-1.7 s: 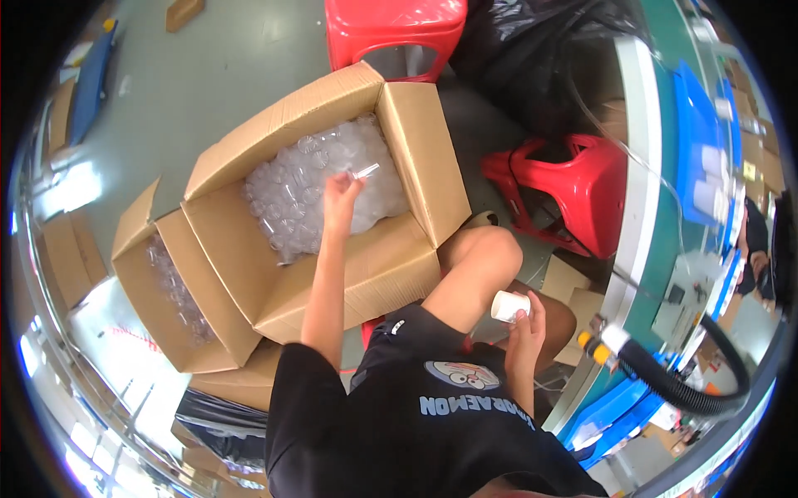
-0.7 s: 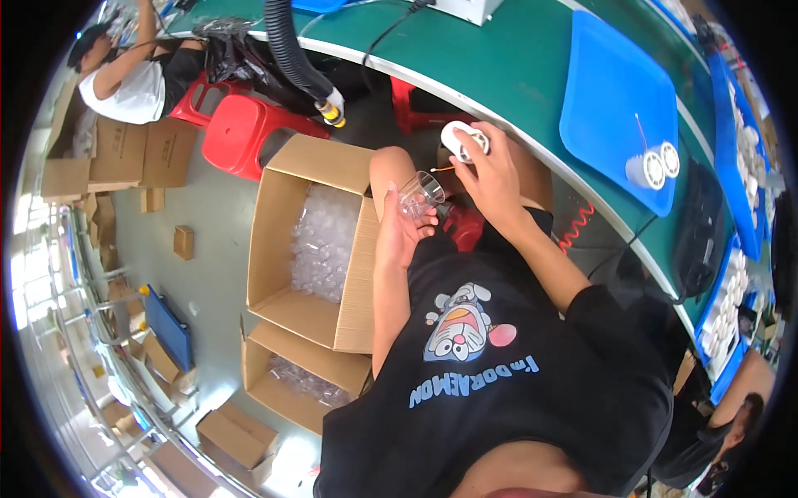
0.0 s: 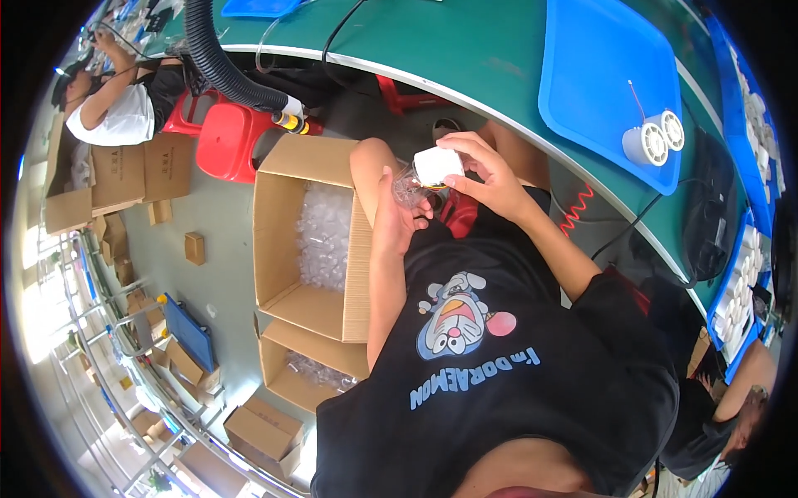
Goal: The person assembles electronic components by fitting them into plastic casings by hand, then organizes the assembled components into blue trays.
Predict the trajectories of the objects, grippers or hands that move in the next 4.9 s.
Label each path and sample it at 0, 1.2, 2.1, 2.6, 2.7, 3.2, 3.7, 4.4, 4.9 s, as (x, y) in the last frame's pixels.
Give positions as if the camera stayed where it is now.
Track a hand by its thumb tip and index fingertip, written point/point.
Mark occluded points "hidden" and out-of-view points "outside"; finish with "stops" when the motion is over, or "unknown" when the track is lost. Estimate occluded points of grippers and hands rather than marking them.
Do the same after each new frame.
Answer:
white cylindrical component with wires: (438, 166) (433, 198) (442, 201) (426, 192) (423, 196) (406, 191) (355, 169) (380, 168) (388, 163)
clear plastic casing: (413, 188) (426, 207) (438, 207) (425, 198) (422, 201) (406, 195) (354, 173) (380, 173) (389, 167)
left hand: (383, 168)/(422, 185) (386, 185)/(436, 201) (400, 188)/(453, 207) (387, 191)/(433, 183) (384, 196)/(429, 188) (372, 196)/(414, 185) (348, 181)/(347, 170) (339, 190)/(358, 176) (372, 190)/(389, 160)
right hand: (452, 183)/(443, 146) (453, 212)/(438, 174) (454, 214)/(447, 171) (432, 227)/(415, 161) (428, 233)/(410, 164) (410, 219)/(395, 169) (361, 185)/(355, 149) (391, 201)/(373, 136) (401, 200)/(396, 133)

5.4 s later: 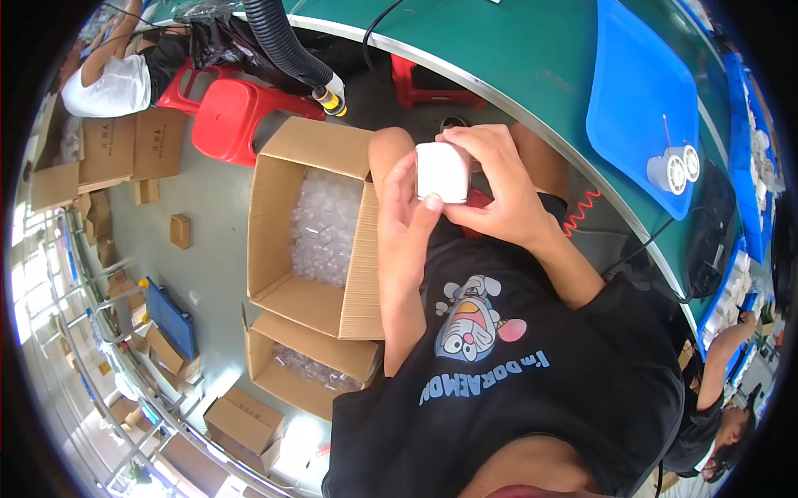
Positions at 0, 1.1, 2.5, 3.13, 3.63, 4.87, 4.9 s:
white cylindrical component with wires: (441, 172) (467, 192) (676, 15) hidden hidden outside outside
clear plastic casing: (441, 176) (467, 198) (653, 19) hidden hidden outside outside
white cylindrical component with wires: (688, 163) (688, 163) (688, 163) (688, 171) (567, 177) (476, 148) (482, 149)
left hand: (412, 184)/(419, 157) (479, 234)/(436, 163) (400, 189)/(409, 186) (380, 247)/(382, 249) (345, 244)/(333, 252) (369, 156)/(385, 134) (380, 166)/(390, 144)
right hand: (450, 201)/(454, 131) (485, 231)/(487, 145) (646, 13)/(665, 4) (701, 193)/(689, 152) (590, 129)/(567, 134) (495, 159)/(485, 127) (494, 161)/(489, 125)

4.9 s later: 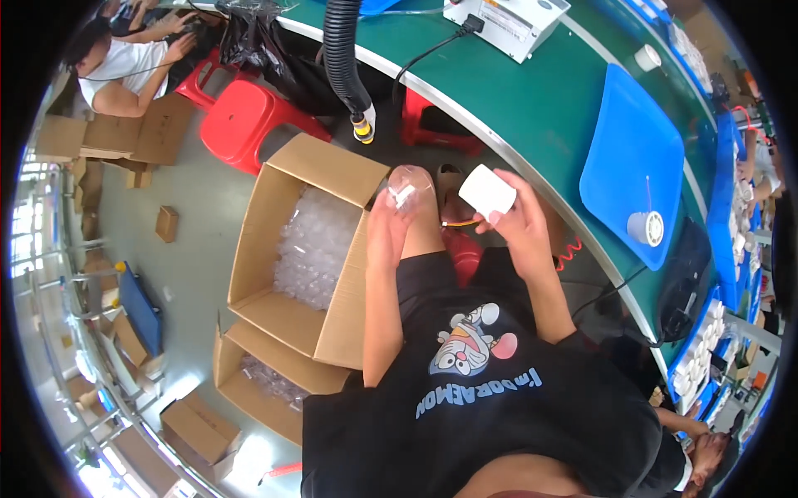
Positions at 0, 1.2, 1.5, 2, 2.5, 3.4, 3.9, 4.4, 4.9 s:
white cylindrical component with wires: (487, 193) (514, 227) (503, 227) (487, 238) (455, 250) (507, 250) (518, 259) (519, 281) (510, 294)
clear plastic casing: (405, 190) (477, 239) (468, 236) (461, 240) (448, 249) (489, 250) (501, 261) (507, 284) (499, 298)
left hand: (385, 195)/(396, 176) (468, 270)/(469, 220) (466, 261)/(463, 217) (465, 254)/(463, 235) (436, 236)/(436, 234) (495, 252)/(489, 220) (516, 278)/(517, 244) (523, 311)/(521, 272) (516, 319)/(514, 281)
right hand: (496, 205)/(495, 172) (535, 221)/(511, 212) (527, 217)/(504, 217) (503, 229)/(487, 228) (466, 244)/(458, 242) (520, 277)/(524, 225) (525, 283)/(534, 237) (535, 298)/(535, 249) (524, 318)/(522, 260)

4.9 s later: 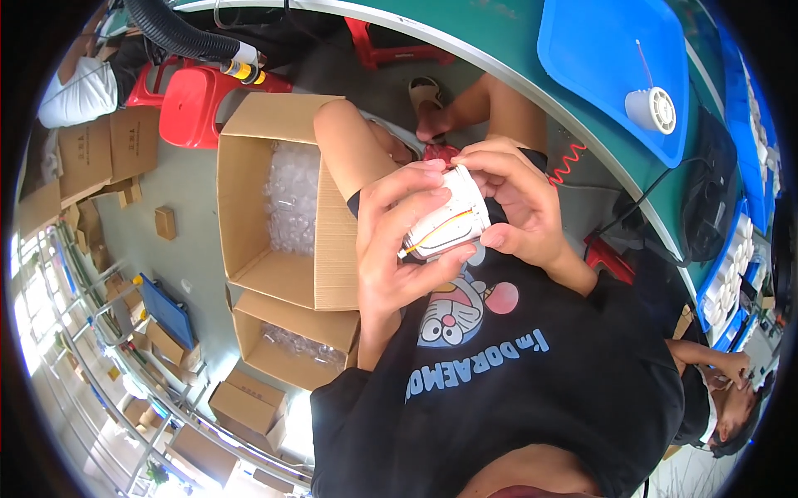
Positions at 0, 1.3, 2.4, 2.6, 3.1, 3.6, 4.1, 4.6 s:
white cylindrical component with wires: (448, 212) (436, 113) (687, 66) (718, 82) (727, 93) (653, 91) (452, 70) (433, 76)
clear plastic casing: (439, 218) (429, 120) (685, 71) (716, 86) (726, 96) (648, 93) (447, 80) (429, 87)
left hand: (475, 243)/(448, 192) (473, 135)/(412, 72) (696, 112)/(658, 6) (715, 68)/(693, 50) (724, 133)/(703, 39) (626, 128)/(665, 65) (471, 103)/(402, 32) (444, 104)/(395, 53)
right hand: (480, 241)/(465, 161) (432, 146)/(472, 70) (670, 108)/(721, 73) unknown

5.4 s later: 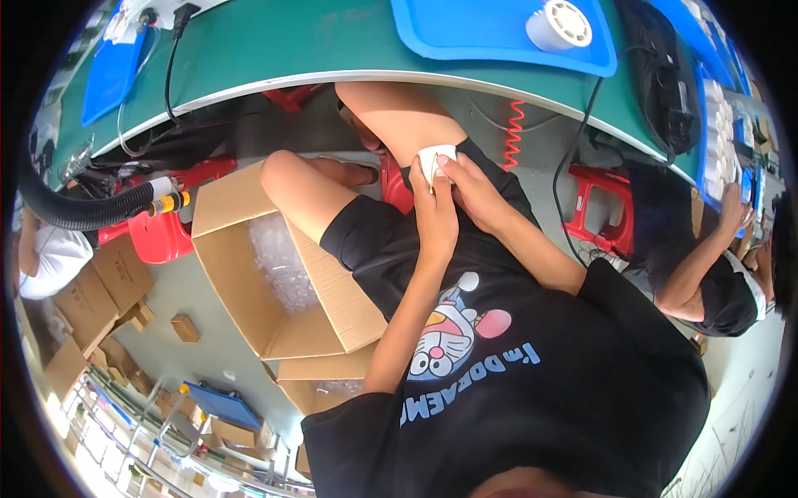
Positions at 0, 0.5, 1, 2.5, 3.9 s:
white cylindrical component with wires: (438, 162) (434, 159) (453, 205) (455, 191) (449, 188)
clear plastic casing: (438, 169) (434, 167) (454, 212) (457, 201) (451, 196)
left hand: (440, 172)/(427, 153) (433, 174)/(429, 158) (444, 201)/(455, 196) (471, 211)/(449, 185) (460, 198)/(438, 182)
right hand: (446, 160)/(432, 162) (441, 161)/(430, 167) (460, 197)/(445, 196) (462, 193)/(449, 186) (459, 185)/(447, 186)

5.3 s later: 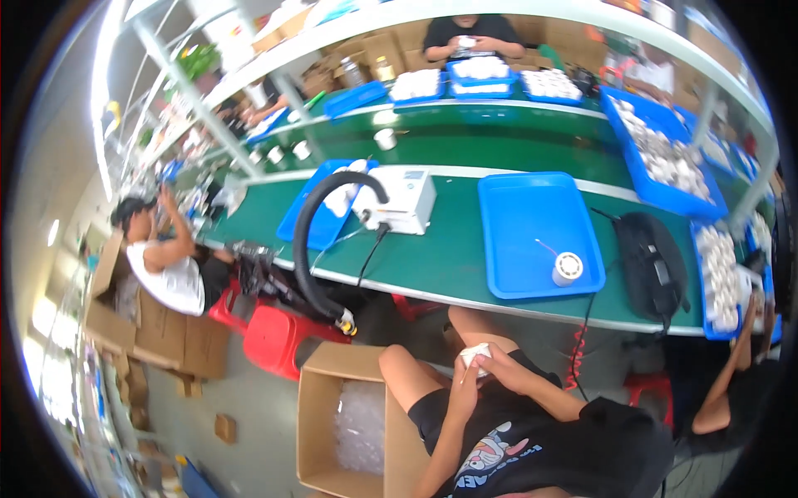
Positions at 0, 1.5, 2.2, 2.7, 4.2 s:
white cylindrical component with wires: (475, 359) (440, 417) (436, 417) (455, 396) (491, 346)
clear plastic casing: (475, 364) (444, 420) (439, 422) (455, 402) hidden
left hand: (473, 359)/(479, 352) (433, 419)/(446, 414) (435, 422)/(439, 419) (459, 407)/(456, 402) (396, 446)/(384, 458)
right hand: (482, 353)/(474, 353) (438, 414)/(437, 420) (434, 414)/(435, 417) (457, 382)/(452, 385) (483, 333)/(491, 336)

